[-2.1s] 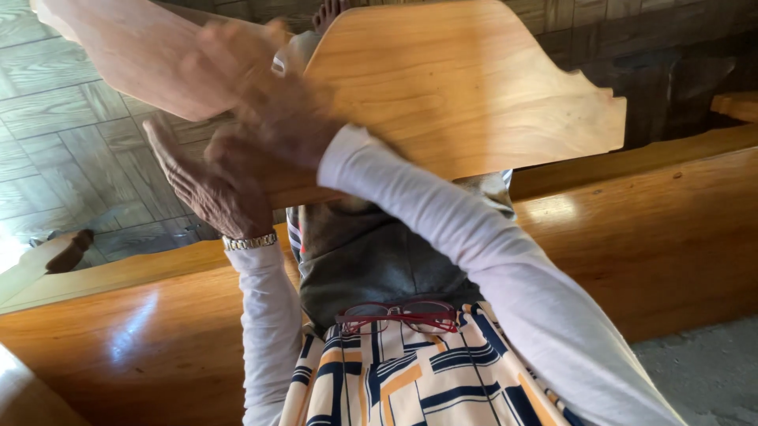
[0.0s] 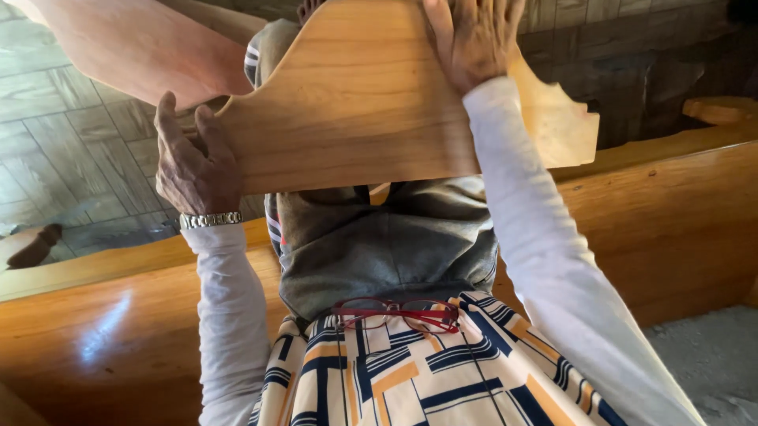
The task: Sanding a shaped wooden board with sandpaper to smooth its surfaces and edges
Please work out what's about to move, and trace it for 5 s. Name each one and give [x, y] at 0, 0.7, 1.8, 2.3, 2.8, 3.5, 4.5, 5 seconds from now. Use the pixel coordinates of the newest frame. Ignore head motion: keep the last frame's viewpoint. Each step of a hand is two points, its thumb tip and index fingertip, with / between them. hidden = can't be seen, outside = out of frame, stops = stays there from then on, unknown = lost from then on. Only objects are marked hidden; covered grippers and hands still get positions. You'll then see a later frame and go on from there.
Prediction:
shaped light wooden board: [397, 104] [359, 99] [383, 96] [374, 103] [369, 104] [402, 102] [368, 102] [354, 106]
left hand: [199, 111]/[166, 94] [192, 111]/[159, 95] [184, 123]/[162, 101] [186, 121]/[162, 98] [185, 122]/[161, 100] [190, 124]/[171, 102] [158, 117]/[162, 94] [99, 134]/[147, 91]
right hand: [430, 12]/outside [595, 68]/[639, 53] [256, 62]/[267, 42] [494, 6]/outside [235, 15]/[261, 23] [345, 74]/[327, 29] [458, 90]/[494, 31] [214, 135]/[193, 64]

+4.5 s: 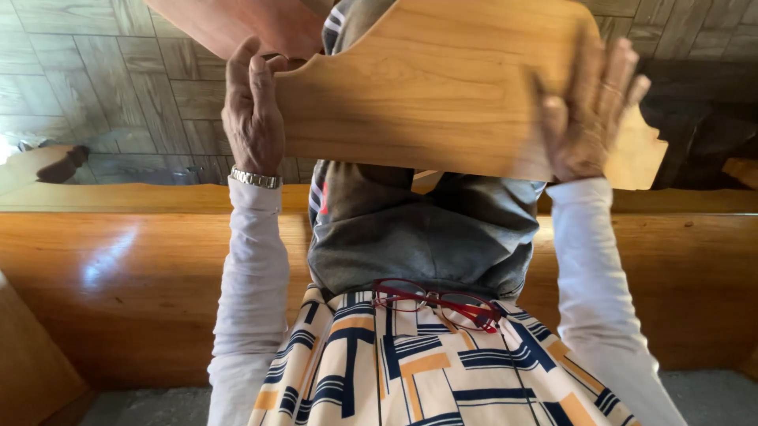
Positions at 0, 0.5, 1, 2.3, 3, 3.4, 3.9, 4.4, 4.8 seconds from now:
shaped light wooden board: [459, 92] [450, 94] [467, 98] [420, 114] [428, 103] [446, 105] [443, 101] [465, 96] [453, 94]
left hand: [253, 62]/[255, 40] [194, 67]/[237, 32] [206, 83]/[226, 41] [140, 100]/[195, 39] [124, 154]/[184, 99] [157, 144]/[221, 97] [147, 159]/[211, 102] [235, 118]/[245, 87] [221, 104]/[279, 79]
right hand: [546, 99]/[599, 46] [296, 93]/[293, 15] [313, 99]/[316, 24] [412, 118]/[434, 48] [192, 160]/[157, 87] [314, 175]/[310, 100] [187, 159]/[155, 84] [324, 150]/[323, 70] [410, 141]/[427, 71]

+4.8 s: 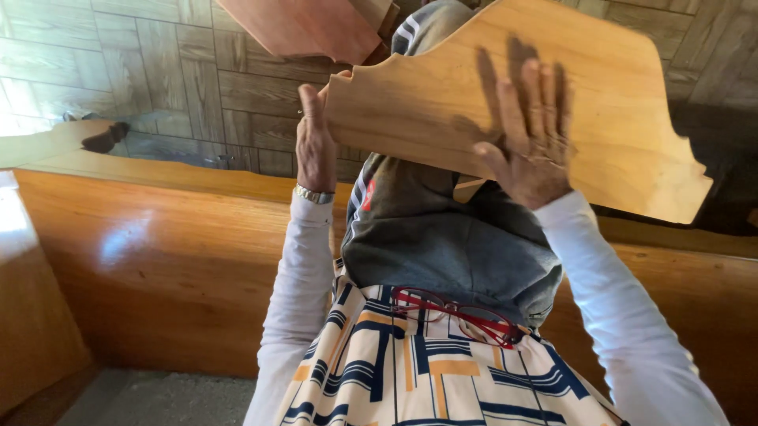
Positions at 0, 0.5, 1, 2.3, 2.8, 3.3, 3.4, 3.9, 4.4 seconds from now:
shaped light wooden board: [523, 106] [528, 101] [547, 111] [541, 102] [559, 105] [548, 116] [547, 117] [561, 102] [583, 109]
left hand: [302, 91]/[351, 75] [279, 106]/[308, 64] [428, 91]/[376, 39] [427, 82]/[374, 28] [427, 79]/[377, 30] [430, 86]/[396, 47] [429, 85]/[395, 46] [395, 92]/[357, 23] [375, 116]/[325, 48]
right hand: [473, 148]/[501, 82] [277, 104]/[275, 14] [458, 21]/outside [425, 44]/[446, 4] outside unknown

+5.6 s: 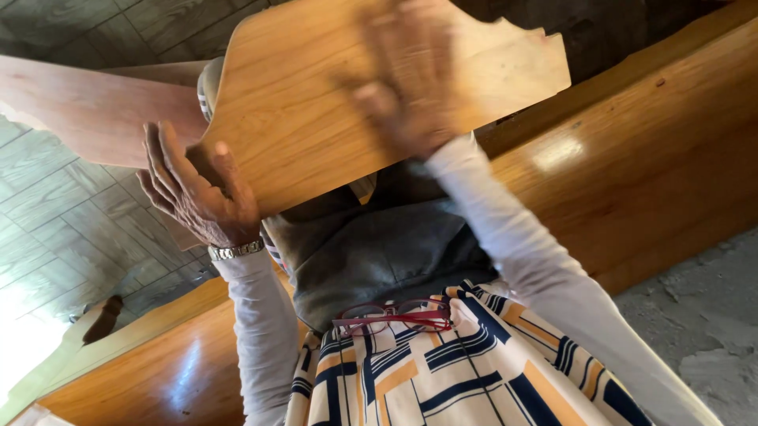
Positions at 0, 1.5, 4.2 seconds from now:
left hand: [217, 148]/[162, 128] [207, 148]/[158, 129] [212, 140]/[204, 130]
right hand: [358, 95]/[378, 27] [295, 75]/[303, 10] unknown

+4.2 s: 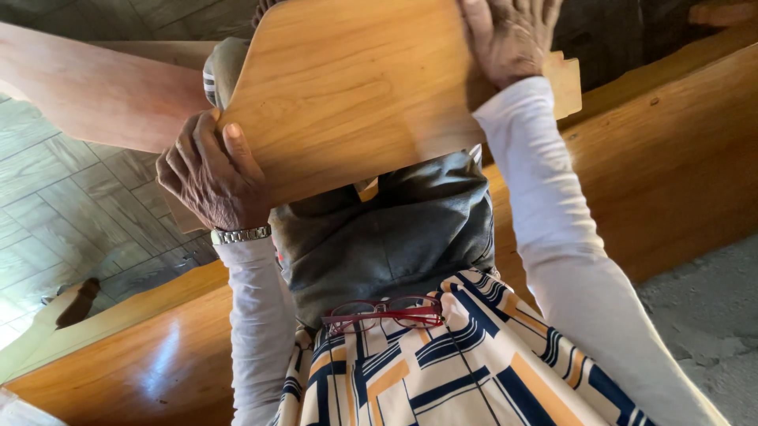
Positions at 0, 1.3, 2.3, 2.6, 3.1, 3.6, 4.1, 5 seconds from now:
shaped light wooden board: [373, 95] [301, 102] [342, 95] [336, 97] [322, 100] [326, 95] [332, 100] [283, 122]
left hand: [227, 128]/[216, 117] [169, 166]/[117, 132] [165, 167]/[111, 144] [172, 167]/[99, 155] [130, 188]/[136, 161] [124, 197]/[148, 168] [132, 197]/[155, 168] [84, 219]/[138, 159]

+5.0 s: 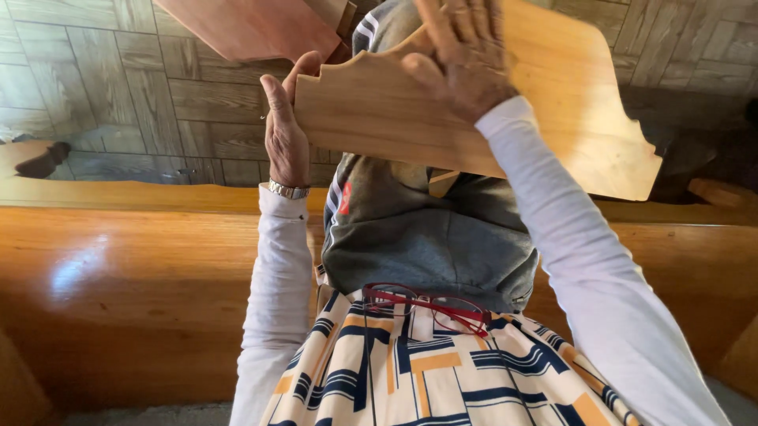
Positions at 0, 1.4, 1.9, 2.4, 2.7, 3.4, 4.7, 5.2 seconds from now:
shaped light wooden board: [486, 97] [491, 99] [461, 98] [448, 99] [473, 88] [510, 103] [532, 96] [507, 107]
left hand: [262, 82]/[316, 57] [237, 89]/[324, 48] [203, 95]/[285, 41] [201, 106]/[291, 48] [218, 111]/[242, 58] [407, 67]/[364, 13] [315, 24]/outside [367, 31]/[338, 1]
right hand: [407, 58]/outside [660, 138]/[692, 114] [447, 97]/[476, 41] [256, 126]/[243, 43] [184, 122]/[167, 33] [550, 103]/[591, 69] [297, 36]/outside [493, 34]/[505, 13]

